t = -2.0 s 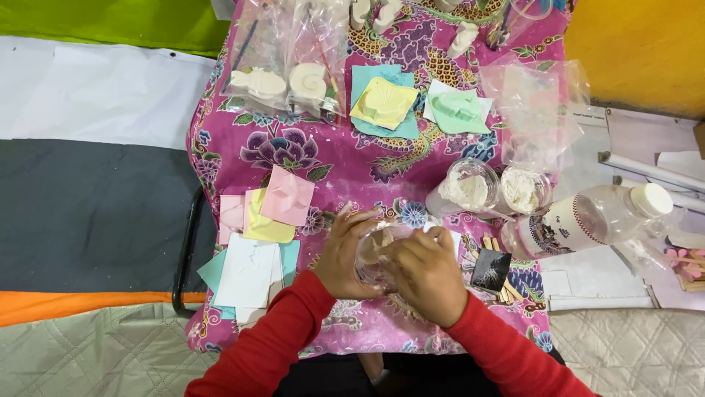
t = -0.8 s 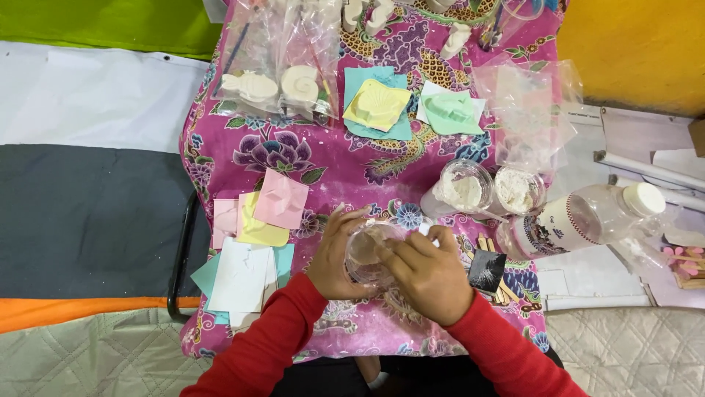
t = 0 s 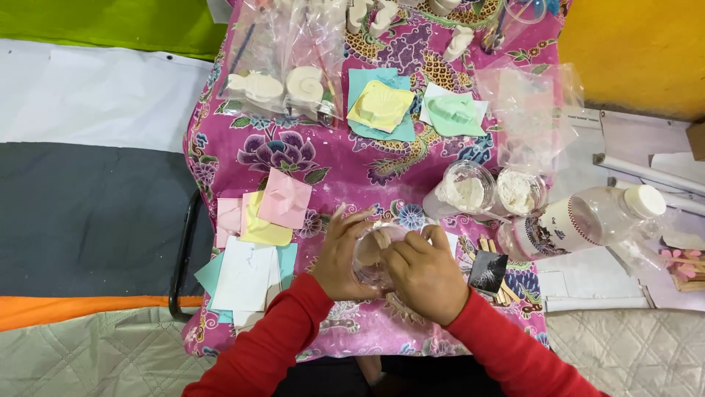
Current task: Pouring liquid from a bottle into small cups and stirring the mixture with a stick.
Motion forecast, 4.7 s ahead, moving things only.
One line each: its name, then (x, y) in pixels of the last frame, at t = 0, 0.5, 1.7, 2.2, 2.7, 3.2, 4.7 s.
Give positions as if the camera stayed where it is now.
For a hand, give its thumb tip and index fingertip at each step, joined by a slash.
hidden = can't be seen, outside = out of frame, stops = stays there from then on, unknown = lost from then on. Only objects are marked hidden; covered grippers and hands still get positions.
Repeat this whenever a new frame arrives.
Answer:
wooden stirring stick: (381, 238) (375, 262) (369, 259) (377, 242) (372, 252) (379, 238) (380, 247)

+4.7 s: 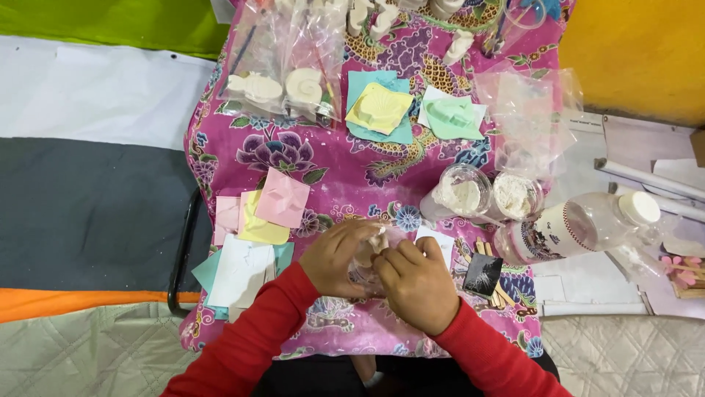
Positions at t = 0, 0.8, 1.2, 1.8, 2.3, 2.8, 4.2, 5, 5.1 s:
clear plastic mixing cup: (374, 257) (379, 232) (378, 235) (381, 234) (380, 235) (379, 234) (378, 236) (388, 235) (388, 234)
wooden stirring stick: (376, 248) (383, 234) (375, 228) (386, 221) (387, 219) (374, 234) (374, 237) (384, 230) (383, 234)
left hand: (383, 295)/(380, 233) (384, 263)/(374, 205) (386, 268)/(380, 215) (385, 266)/(379, 215) (385, 266)/(379, 216) (385, 265)/(379, 216) (382, 266)/(378, 215) (385, 267)/(393, 213) (386, 258)/(391, 208)
right hand: (378, 262)/(379, 266) (397, 243)/(395, 248) (385, 232)/(382, 235) (385, 239)/(383, 240) (388, 242)/(385, 240) (382, 249)/(379, 247) (385, 251)/(383, 253) stops

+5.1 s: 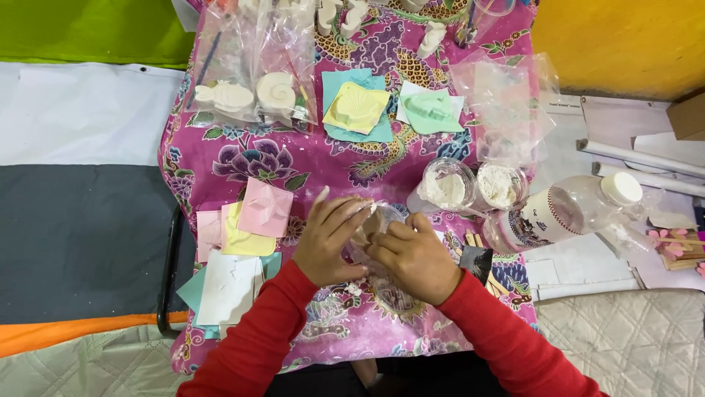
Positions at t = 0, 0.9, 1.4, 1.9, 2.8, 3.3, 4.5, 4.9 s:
wooden stirring stick: (368, 238) (371, 238) (374, 237) (379, 225) (383, 231) (374, 245) (367, 224) (360, 236)
left hand: (374, 262)/(374, 212) (370, 271)/(379, 219) (373, 267)/(380, 215) (364, 261)/(368, 207) (382, 271)/(381, 222) (373, 272)/(381, 220) (375, 253)/(359, 208) (370, 258)/(360, 207)
right hand: (373, 252)/(374, 254) (382, 245)/(386, 250) (388, 250)/(390, 255) (395, 238)/(388, 233) (386, 245)/(380, 242) (386, 249)/(385, 259) (377, 239)/(370, 237) (361, 242)/(364, 248)

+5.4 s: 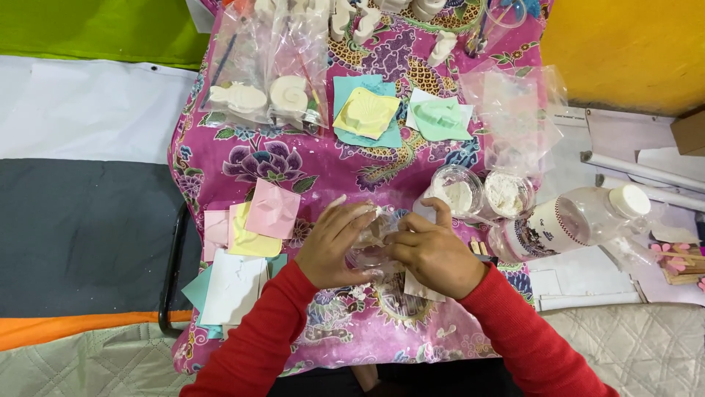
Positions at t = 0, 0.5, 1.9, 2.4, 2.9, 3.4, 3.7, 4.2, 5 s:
left hand: (379, 269)/(378, 215) (379, 271)/(381, 219) (383, 272)/(377, 219) (381, 272)/(366, 222) (386, 274)/(373, 223) (393, 276)/(382, 230) (385, 272)/(371, 222) (376, 273)/(374, 219) (364, 278)/(382, 226)
right hand: (386, 253)/(392, 255) (382, 240)/(386, 248) (390, 241)/(390, 248) (386, 246)/(379, 245) (383, 252)/(379, 252) (382, 245)/(383, 250) (393, 245)/(390, 247) (376, 252)/(377, 259) (389, 254)/(390, 257)

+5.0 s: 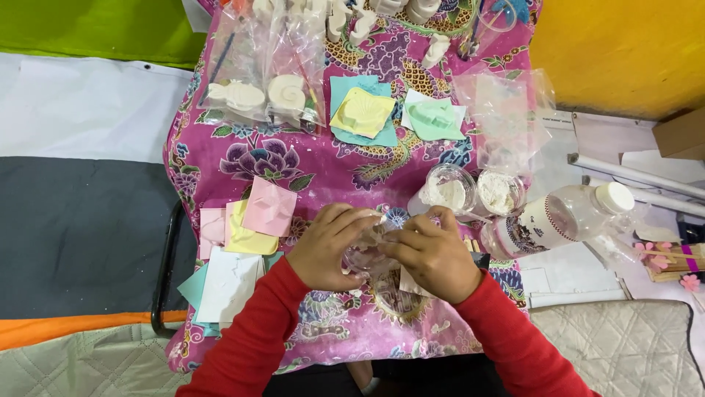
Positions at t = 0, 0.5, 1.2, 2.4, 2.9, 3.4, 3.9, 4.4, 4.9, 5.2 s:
clear plastic mixing cup: (369, 247) (376, 239) (375, 245) (379, 236) (386, 251) (386, 253) stops
wooden stirring stick: (379, 239) (370, 240) (374, 248) (386, 231) hidden hidden hidden (393, 256) (390, 260) (394, 250)
left hand: (360, 273)/(379, 221) (365, 272)/(380, 214) (360, 273)/(385, 211) (362, 267)/(385, 213) (392, 277)/(400, 221) (377, 280)/(406, 219) (372, 286)/(413, 230) (369, 280)/(410, 220) (365, 278)/(398, 231) (369, 282)/(399, 232)
right hand: (386, 248)/(387, 252) (371, 250)/(369, 252) (382, 256)/(378, 257) (391, 246)/(387, 245) (387, 251)/(382, 250) (393, 253)/(388, 257) (399, 261)/(397, 267) (401, 259)/(400, 261) (400, 262)/(400, 270) (402, 258)/(401, 258)

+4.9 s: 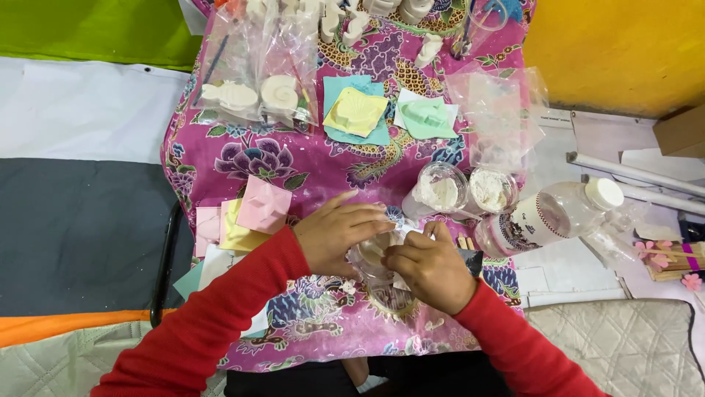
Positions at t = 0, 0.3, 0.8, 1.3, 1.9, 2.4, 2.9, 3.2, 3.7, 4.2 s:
clear plastic mixing cup: (374, 255) (376, 254) (381, 260) (377, 253) (375, 239) (361, 228) (362, 223) (362, 236) (365, 239) (365, 244)
wooden stirring stick: (380, 256) (385, 246) (387, 256) (393, 253) (373, 237) (370, 230) (369, 225) (368, 232) (364, 234) (368, 248)
left hand: (358, 275)/(389, 227) (361, 279)/(391, 228) (378, 281)/(398, 235) (371, 279)/(385, 230) (366, 268)/(369, 213) (361, 256)/(358, 199) (359, 256)/(359, 196) (358, 267)/(360, 209) (354, 266)/(361, 214) (353, 271)/(364, 219)
right hand: (390, 257)/(390, 266) (392, 254)/(391, 254) (396, 253)/(397, 257) (403, 249)/(399, 253) (384, 236)/(385, 241) (378, 224)/(381, 229) (374, 223)/(376, 221) (372, 229)/(375, 231) (369, 240)/(369, 243) (377, 251)/(378, 256)

